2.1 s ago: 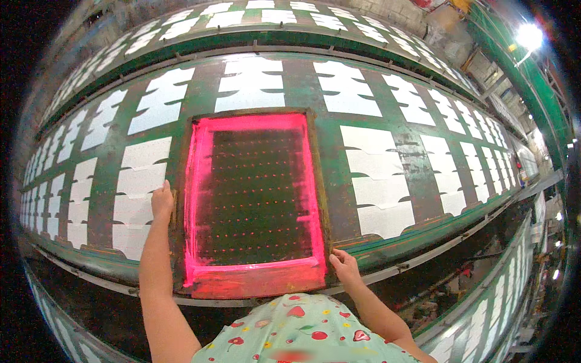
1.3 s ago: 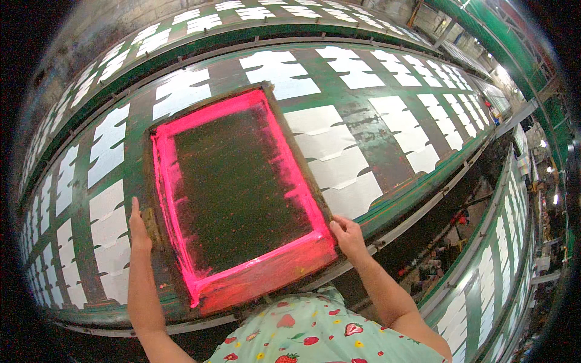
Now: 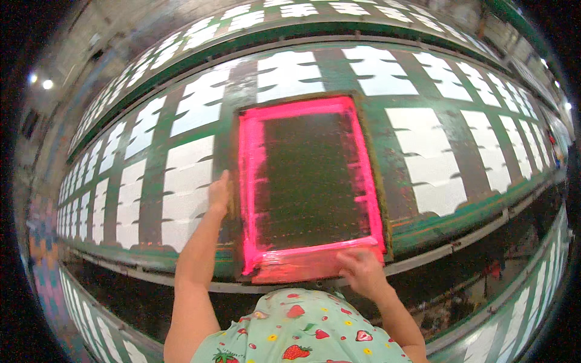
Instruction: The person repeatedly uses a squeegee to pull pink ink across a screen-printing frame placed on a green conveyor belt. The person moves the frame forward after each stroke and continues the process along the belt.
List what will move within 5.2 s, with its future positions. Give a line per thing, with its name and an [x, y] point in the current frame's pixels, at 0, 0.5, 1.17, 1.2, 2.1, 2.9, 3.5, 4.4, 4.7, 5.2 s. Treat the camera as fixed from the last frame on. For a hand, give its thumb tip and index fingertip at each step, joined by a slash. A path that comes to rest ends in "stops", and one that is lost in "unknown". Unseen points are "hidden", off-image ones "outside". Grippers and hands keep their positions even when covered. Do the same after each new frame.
wooden screen-printing frame with pink ink: [309, 181] [309, 183] [309, 183] [309, 183] [309, 183] [309, 183] [309, 183] [309, 188] [310, 187] [329, 176]
long red-orange squeegee: [316, 265] [314, 256] [313, 227] [312, 219] [304, 112] [317, 205] [317, 262] [318, 267] [320, 267] [339, 259]
left hand: [225, 171]/[229, 183] [234, 168]/[234, 179] [235, 173]/[237, 184] [234, 173]/[237, 185] [226, 178]/[227, 191] [228, 170]/[230, 181] [235, 186]/[229, 190] [235, 203]/[226, 206] [235, 204]/[226, 207] [242, 195]/[237, 194]
right hand: [346, 270]/[344, 254] [326, 260]/[314, 249] [322, 231]/[309, 221] [321, 223]/[308, 213] [310, 114]/[299, 110] [321, 208]/[312, 202] [310, 274]/[312, 256] [386, 236]/[387, 230] [390, 232]/[391, 230] [409, 220]/[408, 216]

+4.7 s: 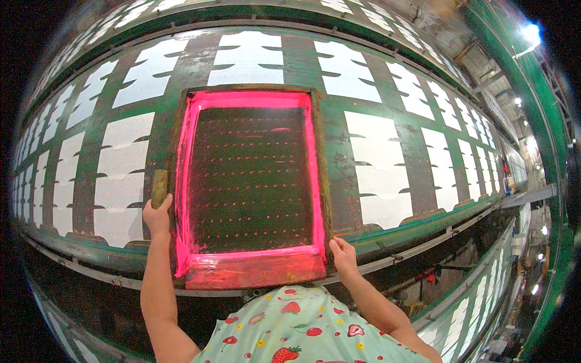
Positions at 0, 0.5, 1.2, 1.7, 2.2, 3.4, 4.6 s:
wooden screen-printing frame with pink ink: [250, 183] [269, 174] [355, 172] [364, 174] stops
long red-orange squeegee: [256, 271] [276, 265] [375, 247] [375, 245] [394, 237] [378, 136] [389, 176]
left hand: [169, 195]/[159, 196] [176, 186]/[171, 183] [307, 188]/[296, 183] [324, 188]/[311, 187] [326, 184]/[308, 186] [312, 193]/[303, 192] [313, 187]/[303, 187]
right hand: [331, 240]/[331, 236] [352, 231]/[351, 226] [412, 219]/[411, 215] [416, 232]/[420, 220] [398, 242]/[391, 233] [377, 139]/[370, 131] [388, 178]/[382, 173]

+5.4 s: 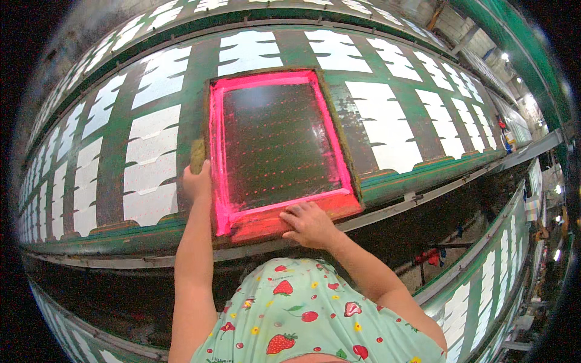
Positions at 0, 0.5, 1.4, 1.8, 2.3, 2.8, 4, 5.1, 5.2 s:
wooden screen-printing frame with pink ink: [277, 150] [271, 151] [276, 150] [315, 134] [365, 136] [372, 136] stops
long red-orange squeegee: [296, 216] [292, 221] [299, 224] [348, 202] [402, 194] [408, 190] [410, 178] [367, 81] [368, 82]
left hand: [207, 160]/[195, 164] [200, 164]/[188, 170] [198, 168]/[192, 169] [244, 145]/[235, 145] [330, 141]/[321, 140] [334, 143]/[324, 143] [336, 139]/[327, 137] [332, 149]/[324, 150] [332, 150]/[324, 150]
right hand: [286, 236]/[285, 216] [357, 191]/[356, 183] [361, 189]/[360, 184] [394, 171]/[393, 167] [426, 170]/[424, 168] [433, 173]/[433, 165] [412, 182]/[405, 173] [370, 81]/[362, 77] [370, 81]/[361, 77]

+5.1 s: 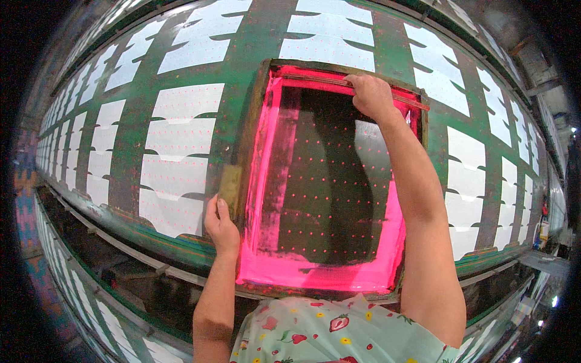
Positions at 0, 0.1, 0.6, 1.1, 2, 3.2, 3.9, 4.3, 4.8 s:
wooden screen-printing frame with pink ink: [329, 177] [329, 177] [329, 177] [329, 177] [334, 182] [364, 176] [439, 193] [444, 192] [452, 197]
long red-orange squeegee: [356, 91] [356, 92] [354, 153] [332, 266] [320, 278] [354, 283] [433, 275] [439, 273] [450, 275]
left hand: [221, 200]/[221, 193] [220, 200]/[221, 193] [223, 191]/[223, 184] [235, 184]/[228, 173] [232, 178]/[216, 178] [257, 184]/[250, 176] [395, 209]/[385, 204] [408, 210]/[396, 203] [415, 207]/[399, 206]
right hand: [360, 92]/[348, 82] [360, 92]/[348, 82] [353, 158]/[345, 151] [332, 270]/[324, 259] [397, 272]/[402, 262] [427, 260]/[425, 253] [471, 253]/[469, 247] [474, 255]/[476, 248] [454, 282]/[454, 275]

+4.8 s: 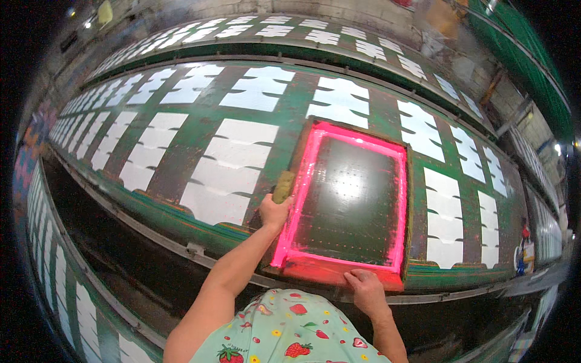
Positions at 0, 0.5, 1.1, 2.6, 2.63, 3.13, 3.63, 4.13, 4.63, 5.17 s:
wooden screen-printing frame with pink ink: [347, 201] [348, 206] [348, 206] [348, 206] [348, 206] [348, 206] [345, 205] [347, 207] [357, 205] [407, 211]
long red-orange squeegee: [343, 275] [342, 275] [357, 209] [358, 220] [357, 225] [347, 272] [347, 277] [336, 280] [345, 281] [406, 280]
left hand: [291, 198]/[279, 199] [289, 195]/[280, 187] [277, 197]/[275, 189] [272, 197]/[270, 193] [273, 197]/[270, 193] [286, 191]/[273, 184] [279, 191]/[265, 190] [276, 195]/[268, 195] [278, 195]/[274, 192] [356, 203]/[347, 197]
right hand: [353, 286]/[347, 274] [352, 281]/[344, 270] [359, 215]/[353, 204] [360, 220]/[355, 213] [359, 228]/[353, 220] [338, 279]/[340, 267] [386, 281]/[391, 271] [398, 274]/[397, 269] [405, 276]/[406, 268] [444, 267]/[446, 263]

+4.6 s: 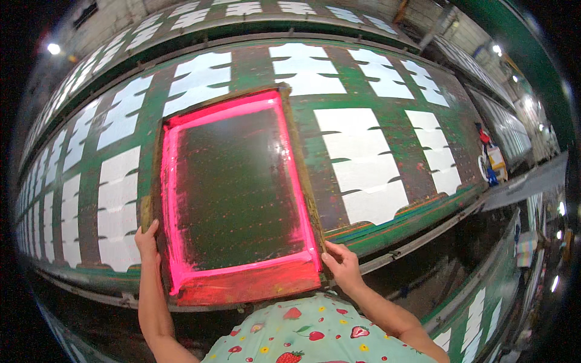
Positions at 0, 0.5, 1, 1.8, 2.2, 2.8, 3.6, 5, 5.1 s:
wooden screen-printing frame with pink ink: [236, 192] [304, 171] [349, 169] [357, 169] stops
long red-orange squeegee: [250, 284] [332, 255] [378, 243] [391, 237] [390, 229] [382, 205] [348, 106] [389, 230] [389, 232]
left hand: [156, 219]/[154, 217] [225, 195]/[216, 191] [295, 192]/[284, 191] [303, 190]/[286, 191] [386, 321]/[385, 312] [376, 351]/[376, 343] [414, 288]/[405, 291] outside/[414, 362] outside
right hand: [324, 255]/[326, 243] [385, 218]/[387, 211] [415, 211]/[415, 205] [399, 242]/[393, 234] [397, 231]/[386, 227] [385, 208]/[375, 200] [349, 109]/[341, 104] [389, 233]/[383, 227] [386, 238]/[383, 230]

